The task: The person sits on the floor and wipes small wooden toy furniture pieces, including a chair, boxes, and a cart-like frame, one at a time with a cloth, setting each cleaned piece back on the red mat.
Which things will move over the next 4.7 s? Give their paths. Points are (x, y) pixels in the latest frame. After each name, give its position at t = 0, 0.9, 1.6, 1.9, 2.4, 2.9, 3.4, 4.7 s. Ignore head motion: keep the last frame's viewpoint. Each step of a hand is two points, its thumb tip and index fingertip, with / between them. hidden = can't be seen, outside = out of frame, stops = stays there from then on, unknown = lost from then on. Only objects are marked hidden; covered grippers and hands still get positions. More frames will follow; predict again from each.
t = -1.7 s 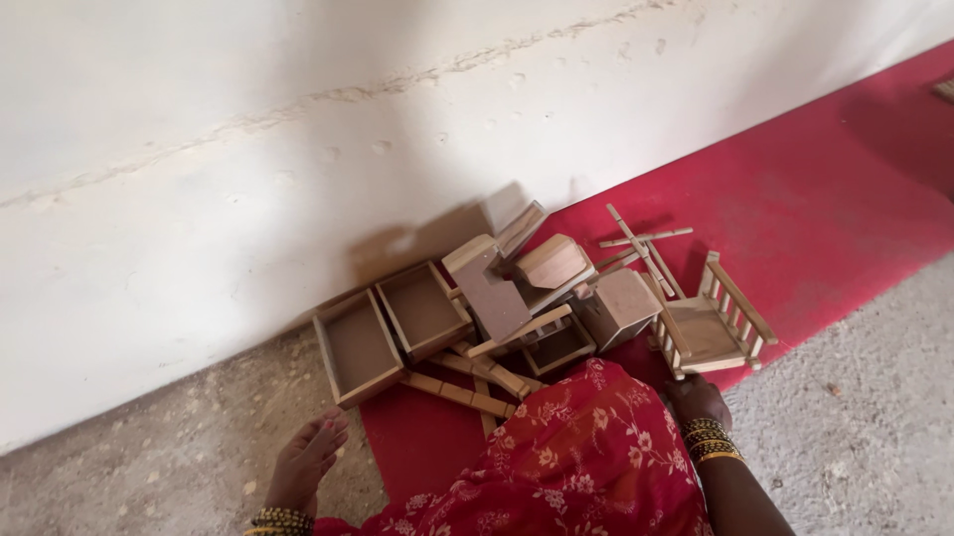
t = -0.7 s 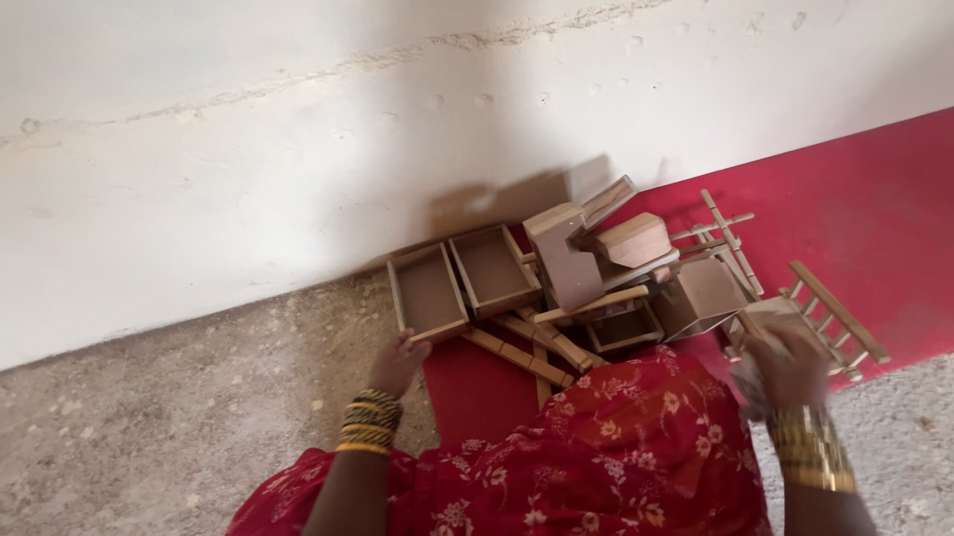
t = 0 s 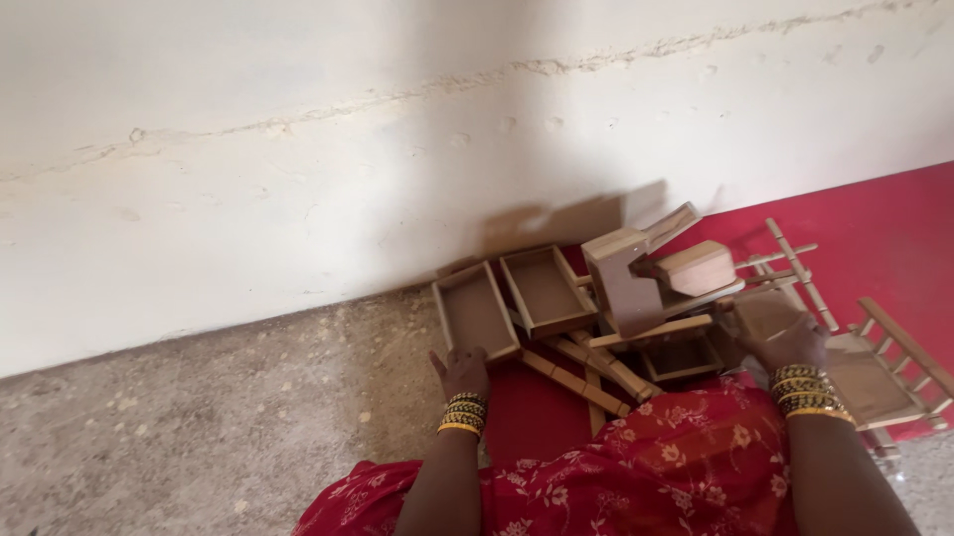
large shallow wooden tray: (475, 313) (440, 342) (545, 356) (521, 359) (547, 372) (568, 384) (572, 397) (588, 437)
grey-white wiping cloth: (763, 316) (762, 372) (495, 389) (573, 327) (613, 315) (589, 303) (596, 304) (615, 411)
left hand: (477, 354)/(483, 346) (409, 324)/(407, 323) (470, 379)/(481, 354) (448, 376)/(472, 357) (526, 416)/(479, 377) (499, 399)/(514, 437) (498, 420)/(504, 447) (543, 393)/(546, 389)
right hand: (711, 320)/(808, 306) (747, 340)/(803, 326) (483, 413)/(483, 375) (563, 330)/(576, 291) (647, 313)/(618, 293) (614, 307)/(606, 308) (621, 306)/(607, 300) (611, 394)/(606, 383)

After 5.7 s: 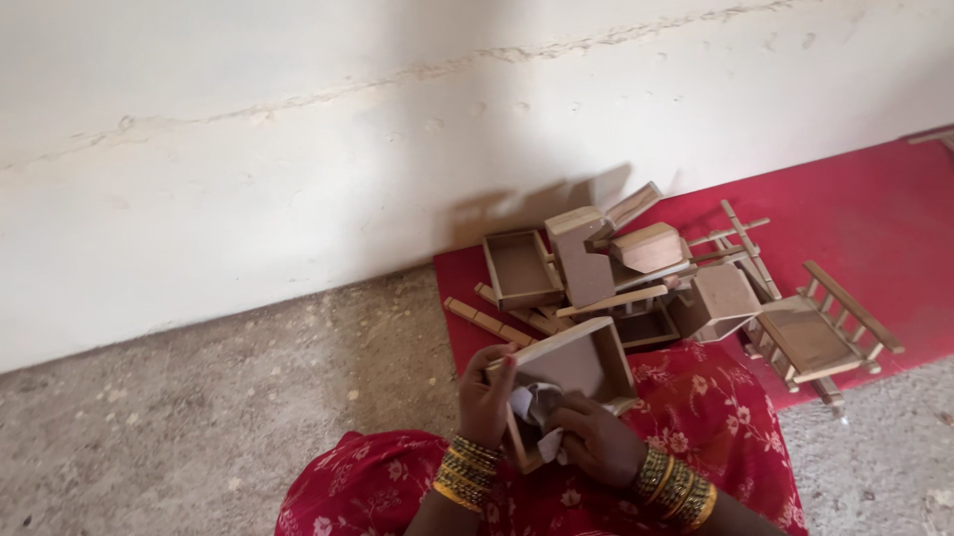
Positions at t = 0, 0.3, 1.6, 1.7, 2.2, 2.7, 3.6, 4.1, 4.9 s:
large shallow wooden tray: (571, 384) (566, 400) (838, 294) (828, 291) (812, 281) (784, 292) stops
grey-white wiping cloth: (538, 412) (588, 407) (823, 307) (784, 317) (765, 319) (730, 230) (536, 347) (533, 354) (521, 374)
left hand: (508, 360)/(512, 352) (491, 348)/(507, 344) (473, 357)/(482, 354) (474, 355)/(482, 352) (478, 354)/(486, 350) (487, 352)/(495, 349) (486, 344)/(494, 340) (465, 328)/(473, 315) (507, 323)/(490, 285)
right hand: (562, 440)/(552, 433) (619, 461)/(599, 426) (793, 331)/(790, 325) (779, 321)/(774, 323) (749, 272)/(751, 280) (730, 228)/(725, 223) (513, 348)/(519, 339) (514, 356)/(526, 347) (511, 382)/(512, 370)

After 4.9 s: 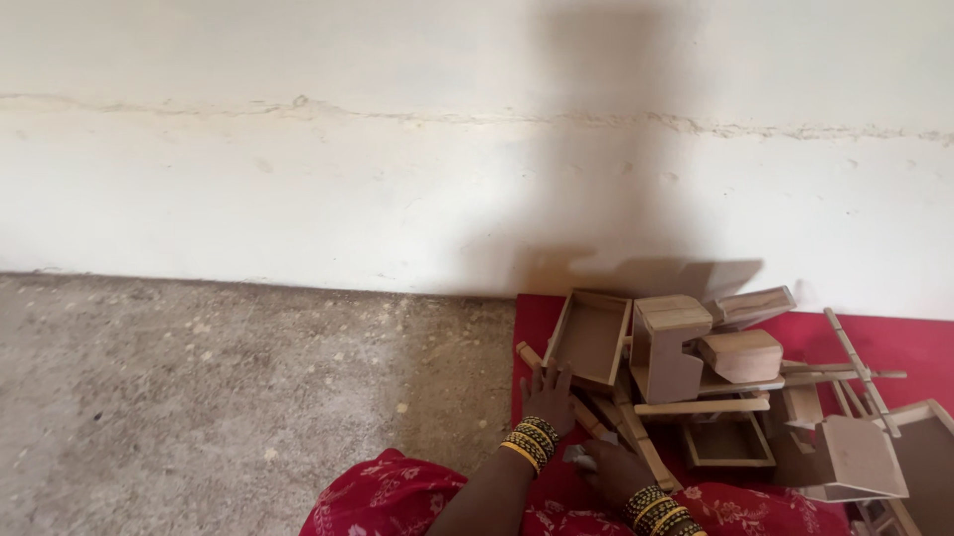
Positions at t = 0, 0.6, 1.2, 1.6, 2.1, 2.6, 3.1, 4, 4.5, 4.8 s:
small shallow wooden tray: (590, 339) (564, 352) (565, 407) (568, 426) (575, 429) (575, 411) (581, 423) (604, 459) (607, 484) (627, 495)
grey-white wiping cloth: (580, 457) (588, 458) (627, 433) (611, 400) (627, 399) (613, 410) (617, 406) (663, 441) (642, 417) (595, 471)
left hand: (579, 395)/(572, 349) (576, 371)/(571, 371) (495, 389)/(523, 403) (512, 405)/(537, 422) (517, 406)/(537, 412) (504, 399)/(528, 398) (521, 407)/(556, 419) (560, 433)/(556, 455) (574, 440)/(575, 416) (591, 458)/(590, 430)
right hand: (567, 462)/(570, 448) (574, 456)/(583, 451) (624, 382)/(614, 380) (582, 403)/(595, 375) (612, 395)/(625, 370) (596, 421)/(604, 410) (613, 405)/(623, 368) (654, 395)/(635, 390) (649, 413)/(641, 409) (593, 492)/(578, 473)

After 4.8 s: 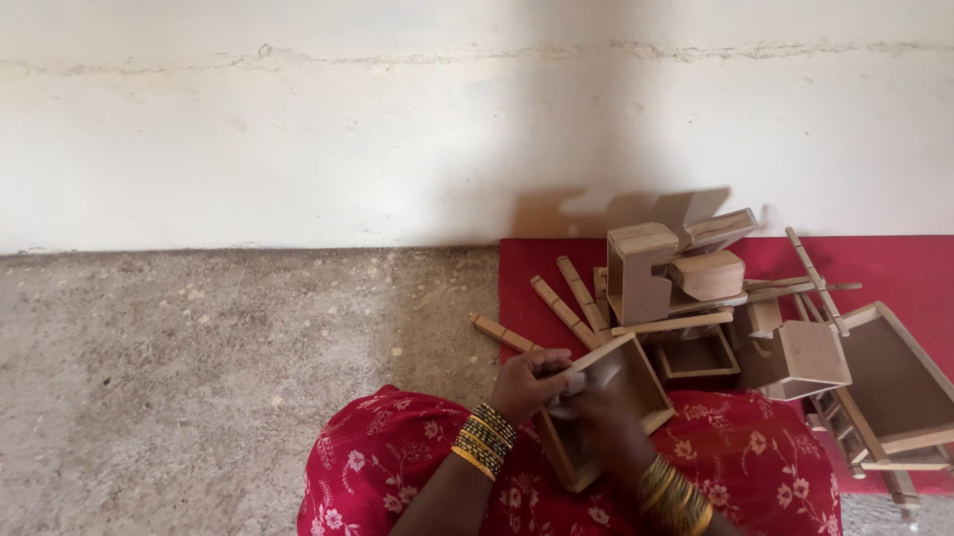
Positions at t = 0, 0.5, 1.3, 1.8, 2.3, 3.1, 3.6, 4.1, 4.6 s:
small shallow wooden tray: (604, 408) (609, 410) (610, 402) (915, 350) (934, 361) (876, 335) (887, 345) stops
grey-white wiping cloth: (574, 390) (569, 426) (567, 434) (839, 415) (905, 422) (885, 375) (732, 325) (677, 351) (669, 356)
wooden toy tractor: (669, 272) (669, 272) (669, 272) (669, 272) (669, 272) (669, 272) (669, 272) (671, 268) (648, 279)
left hand: (569, 377)/(569, 355) (576, 388)/(576, 363) (574, 375)/(586, 356) (536, 350)/(546, 345) (531, 351)/(540, 345) (528, 351)/(538, 346) (538, 353)/(544, 348) (675, 273)/(629, 215) (640, 289)/(627, 234)
right hand: (573, 408)/(559, 393) (573, 427)/(561, 411) (556, 456)/(558, 425) (826, 435)/(823, 396) (915, 427)/(904, 423) (874, 362)/(889, 353) (717, 289)/(754, 295) (684, 310)/(661, 283) (662, 286)/(668, 320)

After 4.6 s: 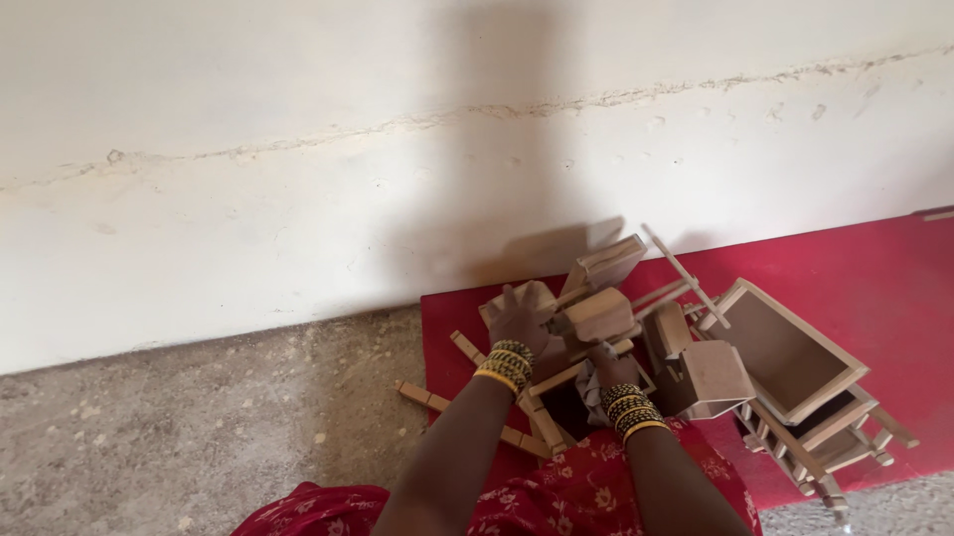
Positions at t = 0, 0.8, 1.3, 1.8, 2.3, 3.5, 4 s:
grey-white wiping cloth: (592, 392) (508, 426) (709, 391) (701, 390) (704, 382) stops
wooden toy tractor: (558, 319) (443, 346) stops
wooden toy cart with rails and yoke: (578, 354) (459, 378) (458, 380) (446, 385) (437, 385) (414, 401) (402, 407)
left hand: (553, 329)/(533, 276) (430, 345)/(399, 302) (431, 377)/(387, 331) (428, 384)/(372, 343) (426, 377)/(374, 337) stops
right hand: (571, 324)/(588, 354) (475, 385)/(474, 385) (676, 368)/(754, 347) (670, 379)/(729, 346) (672, 373)/(740, 342) (669, 377)/(754, 343) (670, 375)/(759, 344)

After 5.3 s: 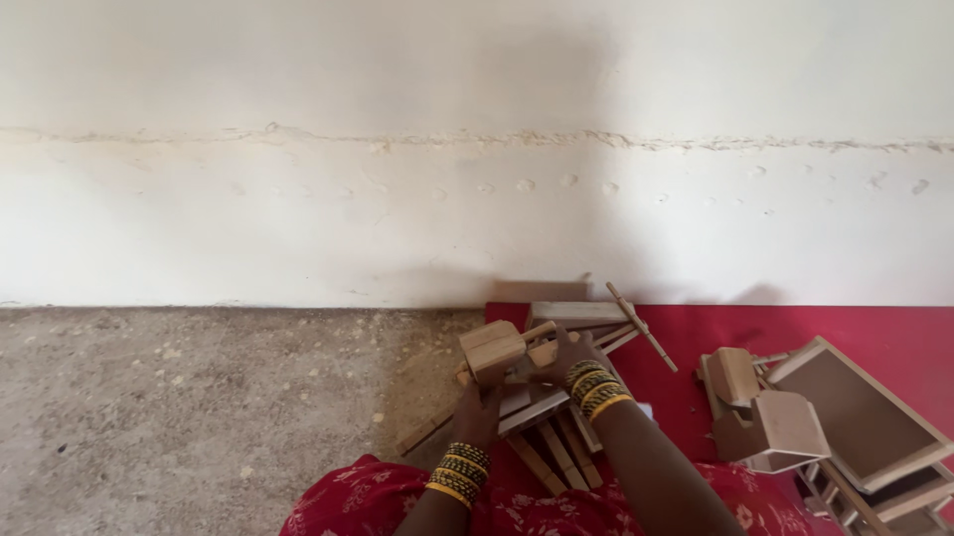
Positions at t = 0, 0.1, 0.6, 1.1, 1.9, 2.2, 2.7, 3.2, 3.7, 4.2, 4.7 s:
grey-white wiping cloth: (641, 412) (639, 416) (629, 435) (618, 456) (535, 405) (534, 466) (601, 433) (634, 438) (602, 417) outside outside
wooden toy tractor: (522, 362) (521, 359) (542, 352) (526, 390) (539, 426) (538, 429) (542, 420) (570, 462) (590, 502) (593, 512) (564, 473)
left hand: (503, 375)/(490, 364) (504, 376)/(493, 367) (518, 389)/(511, 373) (493, 377)/(512, 384) (514, 382)/(549, 390) (523, 385)/(536, 404) (513, 387)/(530, 409) (517, 407)/(519, 425) (550, 450)/(527, 465) (536, 451)/(530, 476) (500, 393)/(503, 433)
right hand: (518, 381)/(557, 315) (521, 380)/(558, 315) (539, 356)/(566, 301) (551, 387)/(578, 346) (520, 414)/(525, 372) (534, 479)/(533, 440) (591, 412)/(599, 393) (630, 369)/(622, 375) (564, 395)/(543, 396) (586, 504)/(559, 505) (628, 518)/(625, 504)

